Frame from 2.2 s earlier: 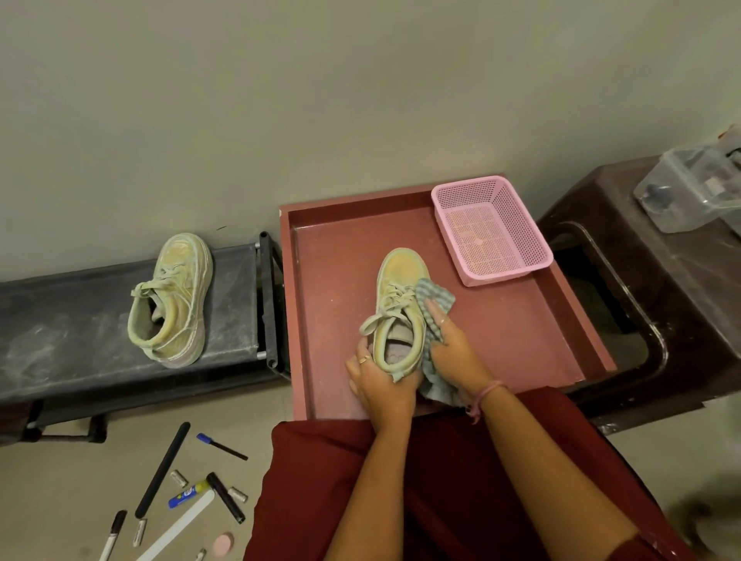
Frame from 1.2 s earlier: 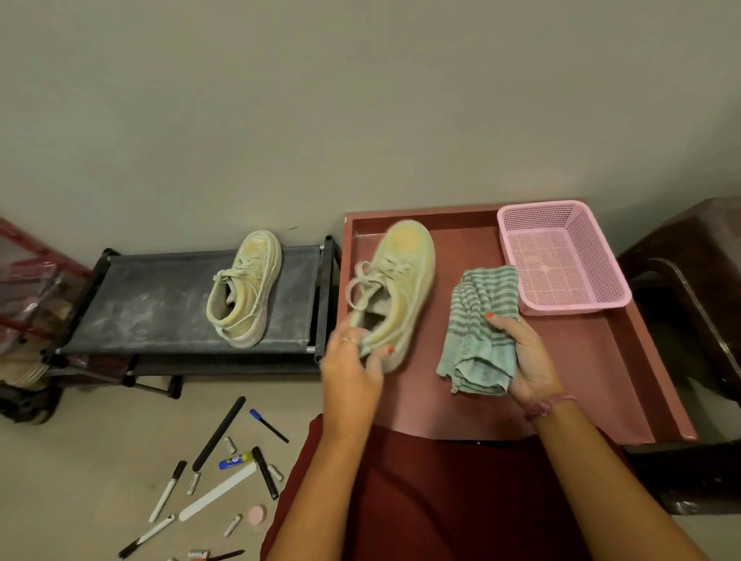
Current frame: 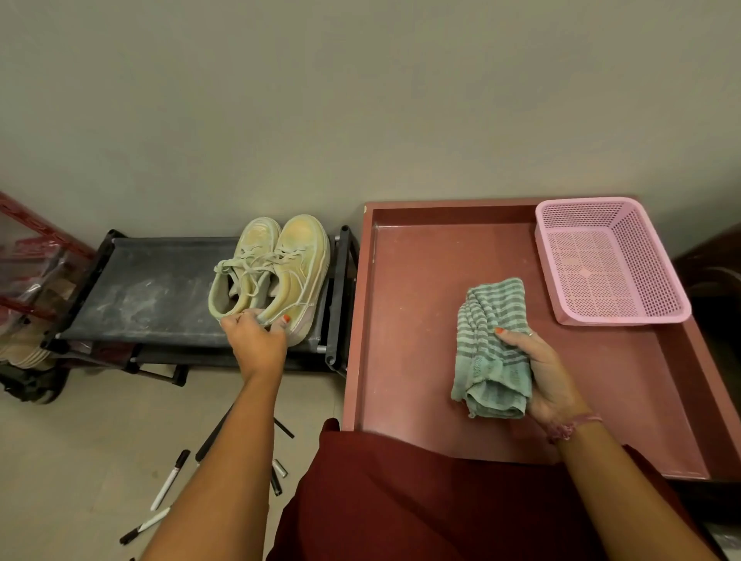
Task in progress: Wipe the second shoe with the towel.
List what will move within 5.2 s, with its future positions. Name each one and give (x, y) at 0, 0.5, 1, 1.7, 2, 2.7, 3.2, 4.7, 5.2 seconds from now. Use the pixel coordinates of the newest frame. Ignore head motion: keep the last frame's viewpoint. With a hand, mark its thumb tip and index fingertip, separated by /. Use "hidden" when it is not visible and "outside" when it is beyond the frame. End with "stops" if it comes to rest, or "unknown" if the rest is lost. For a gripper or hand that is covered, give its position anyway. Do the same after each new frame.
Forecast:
pale yellow sneaker (right foot): (294, 275) (288, 290) stops
pale yellow sneaker (left foot): (244, 268) (244, 268) (244, 277) (178, 243) (293, 259) (544, 497) (564, 410) (472, 374) (481, 361)
green striped towel: (493, 347) (490, 350) (488, 350) (489, 363) (502, 381) (551, 413) (572, 365) (499, 312) (529, 348)
left hand: (283, 314)/(263, 314) (290, 309)/(263, 297) (220, 321)/(226, 314) (155, 261)/(163, 262) (261, 261)/(268, 267) (516, 387)/(508, 387) (537, 290)/(520, 345) (440, 277)/(469, 305) (441, 274)/(465, 314)
right hand: (493, 335)/(480, 324) (488, 337)/(475, 327) (488, 340)/(475, 325) (491, 361)/(480, 343) (505, 390)/(498, 358) (561, 424)/(539, 339) (568, 396)/(553, 298) (535, 405)/(494, 321) (541, 409)/(513, 330)

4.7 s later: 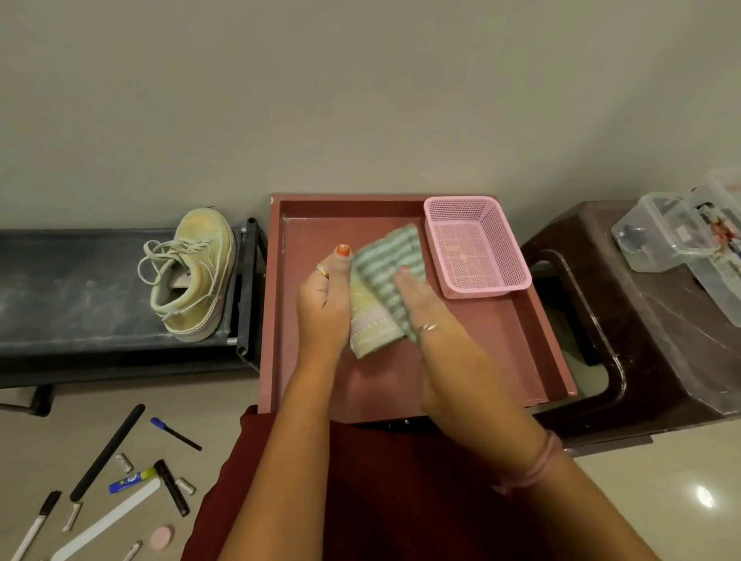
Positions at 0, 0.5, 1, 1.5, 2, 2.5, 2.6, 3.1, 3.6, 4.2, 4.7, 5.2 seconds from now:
pale yellow sneaker (left foot): (372, 315) (383, 303) (401, 307) (407, 312) (395, 310) (369, 313) (368, 312) (373, 291) (352, 292) (353, 296) (360, 319) (354, 312)
green striped towel: (394, 273) (418, 305) (431, 293) (421, 272) (412, 269) (405, 325) (402, 325) (398, 263) (387, 317) (407, 346) (440, 336) (396, 354)
left hand: (345, 250)/(370, 270) (346, 246)/(367, 279) (371, 248)/(379, 294) (377, 253)/(388, 297) (350, 258)/(374, 286) (318, 262)/(336, 289) (318, 257)/(340, 283) (413, 347)/(376, 269) (381, 388)/(371, 318) (350, 397)/(353, 343) (393, 381)/(339, 320) (401, 405)/(362, 325)
right hand: (423, 346)/(390, 280) (430, 352)/(406, 292) (455, 333)/(416, 270) (453, 319)/(413, 258) (420, 336)/(397, 274) (370, 371)/(371, 282) (352, 383)/(377, 275) (357, 334)/(396, 266) (394, 347)/(382, 288) (408, 350)/(399, 327) (447, 327)/(427, 315) (383, 341)/(367, 329)

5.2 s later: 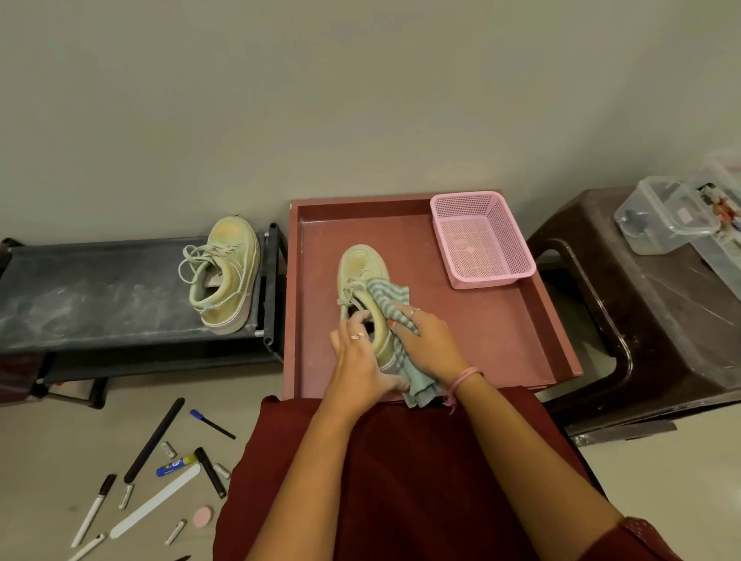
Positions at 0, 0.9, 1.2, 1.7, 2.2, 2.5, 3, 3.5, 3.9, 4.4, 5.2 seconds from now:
pale yellow sneaker (left foot): (365, 301) (355, 312) (372, 322) (358, 321) (358, 304) (351, 302) (355, 305) (357, 305) stops
green striped towel: (404, 338) (436, 364) (444, 346) (370, 317) (409, 268) (381, 306) (368, 281) (353, 285) (371, 270) (411, 270) (380, 276)
left hand: (410, 383)/(372, 312) (379, 390)/(368, 309) (399, 377)/(352, 303) (387, 376)/(334, 318) (377, 357)/(333, 301) (370, 357)/(329, 302) (373, 360)/(341, 306) (372, 365)/(343, 308) (377, 361)/(344, 301) (377, 360)/(344, 299) (374, 367)/(346, 307)
right hand: (391, 326)/(377, 316) (437, 353)/(426, 326) (442, 337)/(428, 303) (409, 356)/(368, 323) (424, 305)/(403, 259) (404, 356)/(385, 319) (365, 317)/(344, 271) (364, 321)/(335, 282) (374, 298)/(350, 260) (403, 295)/(389, 253) (389, 292)/(365, 261)

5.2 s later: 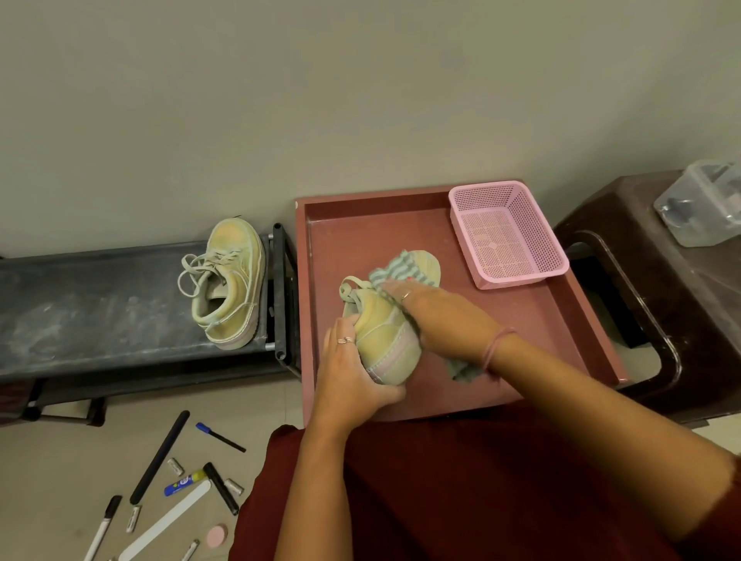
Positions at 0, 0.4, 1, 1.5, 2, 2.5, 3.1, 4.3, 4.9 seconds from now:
pale yellow sneaker (left foot): (388, 319) (389, 321) (384, 312) (371, 310) (360, 308) (381, 313) (375, 313) (369, 311) (379, 314)
green striped towel: (405, 282) (411, 294) (435, 261) (419, 267) (398, 274) (443, 278) (442, 286) (423, 296) (451, 310)
left hand: (407, 386)/(370, 320) (408, 388)/(372, 321) (402, 376)/(362, 305) (387, 371)/(343, 295) (380, 355)/(322, 295) (367, 354)/(343, 297) (360, 357)/(340, 296) (361, 358)/(336, 295) (337, 359)/(330, 289)
right hand: (417, 300)/(388, 266) (426, 301)/(388, 270) (453, 295)/(426, 247) (441, 303)/(413, 255) (411, 333)/(378, 276) (441, 286)/(424, 259) (442, 324)/(433, 265) (427, 341)/(415, 277) (455, 324)/(427, 280)

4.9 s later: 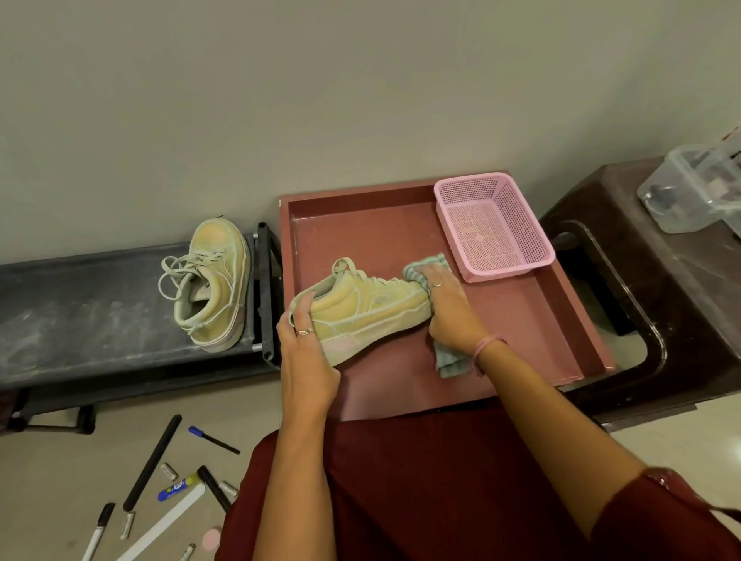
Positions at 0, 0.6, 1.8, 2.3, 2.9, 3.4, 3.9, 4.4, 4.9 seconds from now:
pale yellow sneaker (left foot): (365, 310) (365, 314) (377, 315) (373, 307) (370, 300) (370, 292) (368, 295) (361, 296) (377, 309)
green striped towel: (439, 304) (436, 301) (448, 318) (444, 301) (428, 299) (368, 317) (370, 288) (418, 280) (449, 314)
left hand: (324, 358)/(313, 287) (370, 355)/(319, 292) (369, 357)/(319, 286) (371, 351)/(317, 290) (377, 345)/(314, 294) (361, 326)/(306, 292) (372, 335)/(308, 294) (379, 338)/(308, 294) (365, 351)/(324, 285)
right hand: (443, 318)/(414, 275) (435, 316)/(415, 281) (449, 340)/(451, 288) (442, 309)/(441, 263) (425, 331)/(429, 283) (389, 362)/(351, 315) (395, 326)/(362, 285) (429, 317)/(415, 281) (446, 318)/(431, 273)

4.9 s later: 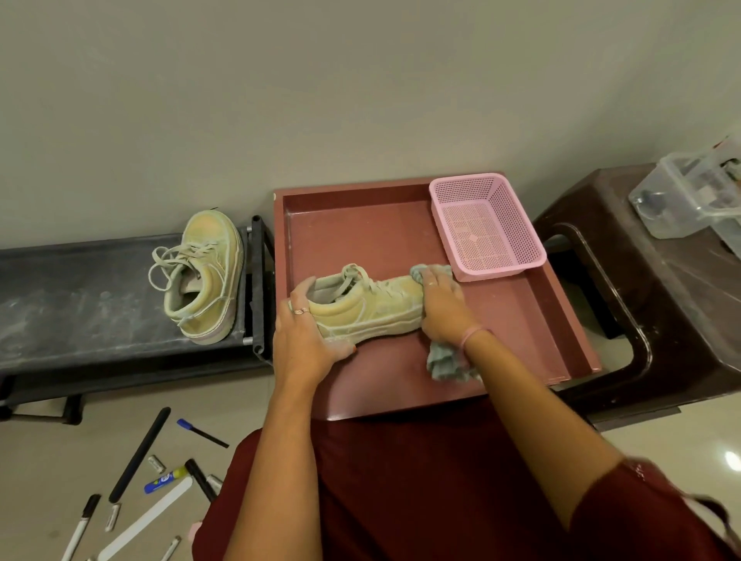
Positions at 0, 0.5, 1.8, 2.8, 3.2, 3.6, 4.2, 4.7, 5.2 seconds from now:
green striped towel: (440, 312) (459, 357) (449, 317) (430, 323) (416, 293) (433, 309) (440, 322) (455, 357) (444, 323)
left hand: (355, 347)/(316, 280) (345, 325)/(324, 257) (383, 305)/(318, 273) (384, 306)/(321, 272) (384, 306)/(321, 272) (385, 306)/(322, 270) stops
right hand: (437, 317)/(423, 272) (457, 362)/(442, 312) (450, 325)/(433, 319) (445, 362)/(427, 341) (431, 333)/(416, 307) (446, 340)/(428, 303) (443, 357)/(425, 296) (456, 386)/(451, 331) (448, 352)/(413, 335)

